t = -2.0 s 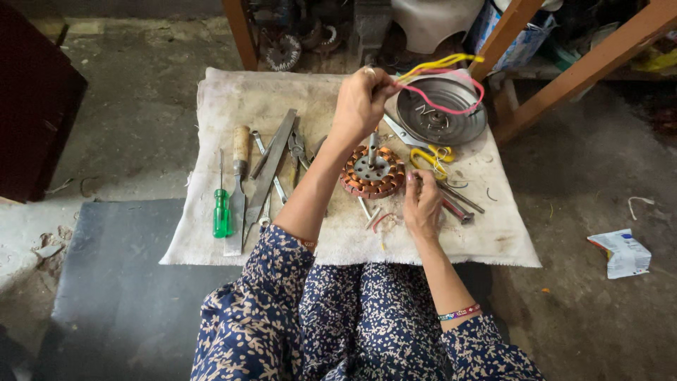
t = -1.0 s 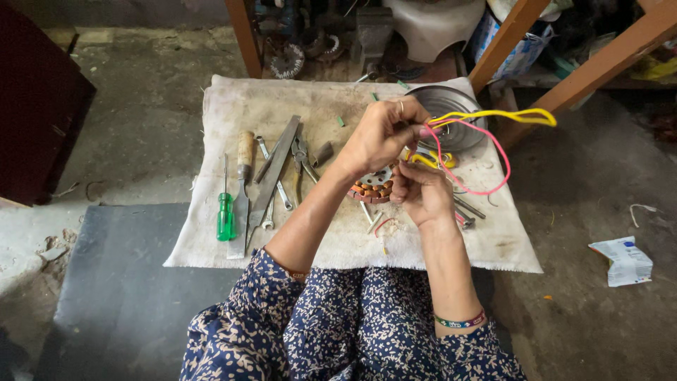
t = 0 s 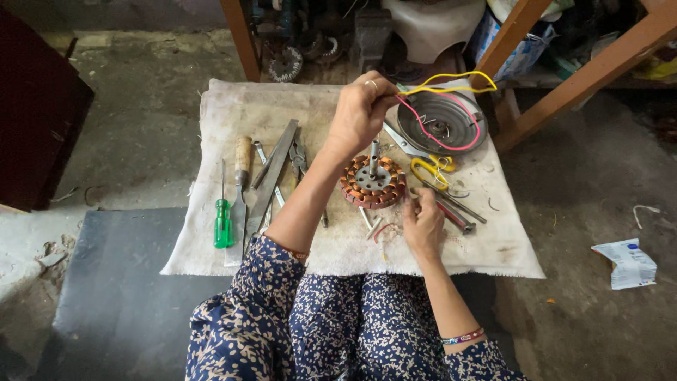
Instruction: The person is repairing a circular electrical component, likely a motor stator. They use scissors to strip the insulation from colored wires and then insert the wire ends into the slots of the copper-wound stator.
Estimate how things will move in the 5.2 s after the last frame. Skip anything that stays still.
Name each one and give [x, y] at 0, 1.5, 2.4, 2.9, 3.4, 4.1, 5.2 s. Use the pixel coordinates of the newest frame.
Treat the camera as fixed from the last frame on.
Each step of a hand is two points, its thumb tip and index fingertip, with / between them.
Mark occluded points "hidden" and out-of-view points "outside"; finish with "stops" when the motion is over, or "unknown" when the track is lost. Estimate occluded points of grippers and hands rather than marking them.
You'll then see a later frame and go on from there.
red and yellow wires: [436, 101] [424, 117] [411, 129] [396, 151] [383, 127] [389, 127] [413, 138]
left hand: [397, 99]/[395, 95] [384, 124]/[383, 119] [373, 130]/[380, 123] [368, 147]/[367, 139] [368, 129]/[370, 122] [370, 141]/[365, 124] [381, 170]/[376, 159]
right hand: [406, 195]/[412, 194] [409, 200]/[411, 193] [407, 201]/[410, 194] [407, 197]/[410, 193] [411, 198]/[417, 189] [372, 145]/[370, 134] [378, 141]/[381, 136]

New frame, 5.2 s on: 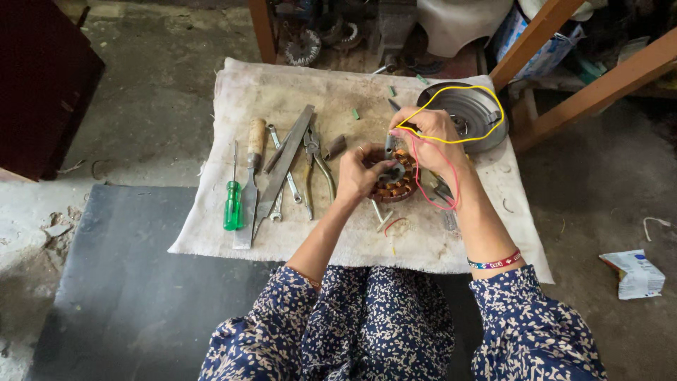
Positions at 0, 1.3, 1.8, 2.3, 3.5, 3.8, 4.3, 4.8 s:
red and yellow wires: [428, 132] [424, 135] [427, 133] [443, 122] [428, 123] [426, 130] [427, 135] [429, 130]
left hand: [392, 164]/[387, 152] [391, 163]/[383, 156] [389, 158]/[385, 156] [391, 152]/[381, 137] [355, 170]/[353, 161] [387, 204]/[361, 161] [388, 208]/[364, 156] [388, 206]/[365, 162]
right hand: [392, 134]/[395, 129] [390, 130]/[394, 124] [390, 131]/[393, 127] [404, 118]/[408, 118] [388, 114]/[391, 115] [388, 124]/[392, 125] [394, 129]/[398, 125] [400, 119]/[397, 116]

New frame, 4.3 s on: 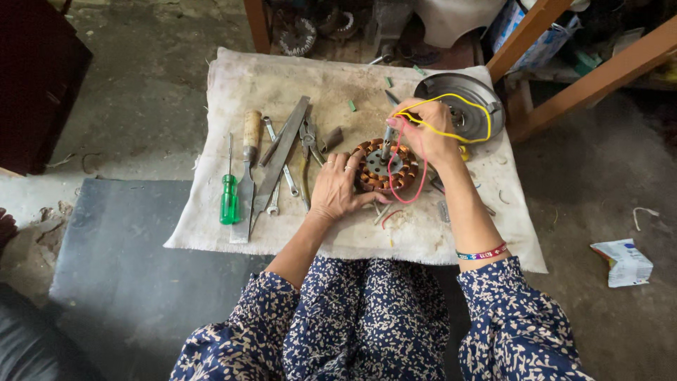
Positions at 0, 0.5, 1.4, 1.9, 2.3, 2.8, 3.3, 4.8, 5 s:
red and yellow wires: [423, 127] [425, 122] [427, 128] [418, 126] [426, 85] [409, 112] [395, 108] [378, 98] [358, 112]
left hand: [385, 201]/[360, 148] [384, 198]/[361, 154] [386, 200]/[361, 152] [384, 197]/[365, 151] [382, 199]/[363, 149] [381, 202]/[362, 155] [378, 198]/[360, 155] [379, 198]/[356, 161] [380, 199]/[355, 162]
right hand: [390, 121]/[394, 117] [397, 111]/[393, 107] [394, 127]/[399, 119] [390, 130]/[393, 111] [399, 103]/[404, 106] [393, 124]/[398, 114] [393, 121]/[399, 116] [384, 115]/[388, 111] [420, 127]/[420, 111]

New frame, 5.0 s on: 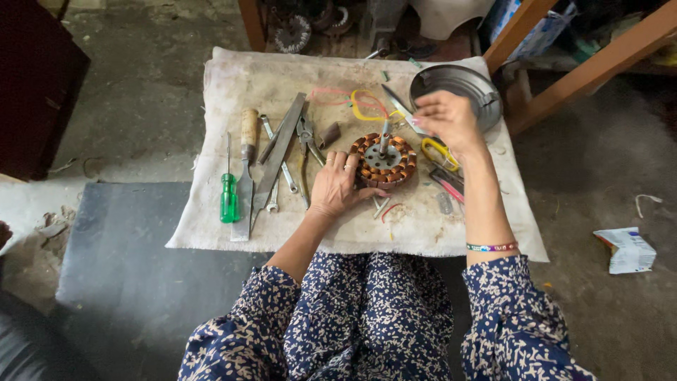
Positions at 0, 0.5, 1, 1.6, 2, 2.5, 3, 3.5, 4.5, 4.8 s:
yellow-handled scissors: [425, 137] [425, 137] [425, 137] [425, 137] [425, 137] [425, 137] [429, 137] [441, 183] [453, 193] [455, 195]
left hand: [381, 194]/[354, 158] [382, 195]/[354, 158] [381, 194]/[353, 160] [379, 195]/[352, 158] [376, 198]/[350, 160] [376, 197]/[350, 150] [381, 195]/[354, 151] [379, 196]/[351, 154] [419, 218]/[420, 218] [418, 214]/[422, 215]
right hand: [418, 120]/[418, 104] [433, 150]/[439, 141] [441, 144]/[440, 139] [471, 139]/[471, 134] [459, 165]/[461, 159] [440, 161]/[442, 153] [441, 158]/[447, 145] [444, 212]/[454, 195] [422, 230]/[440, 201] [420, 234]/[422, 207]

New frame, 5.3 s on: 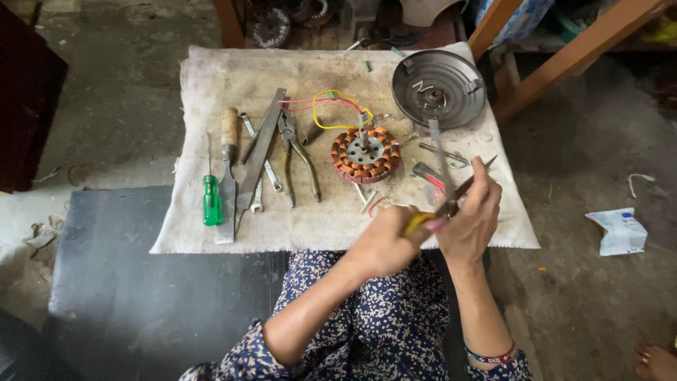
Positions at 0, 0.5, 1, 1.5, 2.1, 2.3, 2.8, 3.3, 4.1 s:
red and yellow wires: [322, 105] [322, 105] [348, 100] [349, 71] [354, 64] [353, 65] [374, 80] [369, 81] [341, 91]
copper-wound motor stator: [365, 153] [365, 153] [371, 157] [370, 147] [374, 148] [372, 149] [379, 153] [375, 154] [370, 154]
yellow-handled scissors: [446, 206] [507, 198] [464, 198] [453, 174] [442, 165] [437, 164] [418, 172] [430, 173] [426, 177]
left hand: [434, 222]/[424, 232] [365, 148]/[355, 143] [380, 120]/[379, 121] [387, 97]/[383, 113] [389, 98]/[386, 113] [388, 99]/[385, 112] [400, 105]/[395, 117] [399, 108]/[391, 122] [384, 115]/[383, 122]
right hand: [443, 188]/[483, 162] [493, 178]/[472, 164] [444, 186]/[434, 175] [427, 161]/[422, 153] [416, 153]/[413, 145] [412, 153]/[409, 147] [399, 161]/[401, 154] [407, 159]/[406, 153] [406, 162]/[402, 157]

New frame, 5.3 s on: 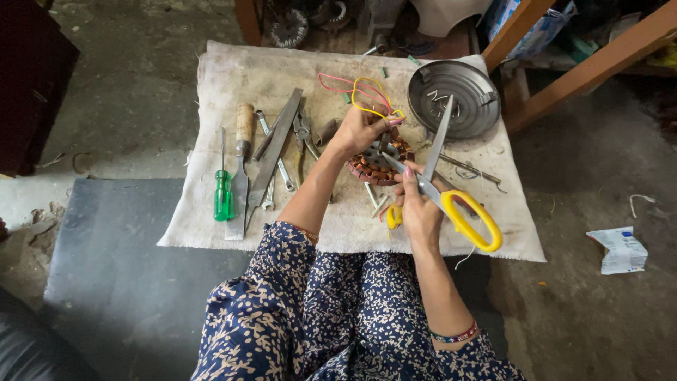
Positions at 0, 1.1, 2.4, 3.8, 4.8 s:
right hand: [407, 172]/[406, 165] [416, 168]/[410, 162] [420, 168]/[414, 163] [411, 172]/[405, 166] [408, 174]/[405, 166]

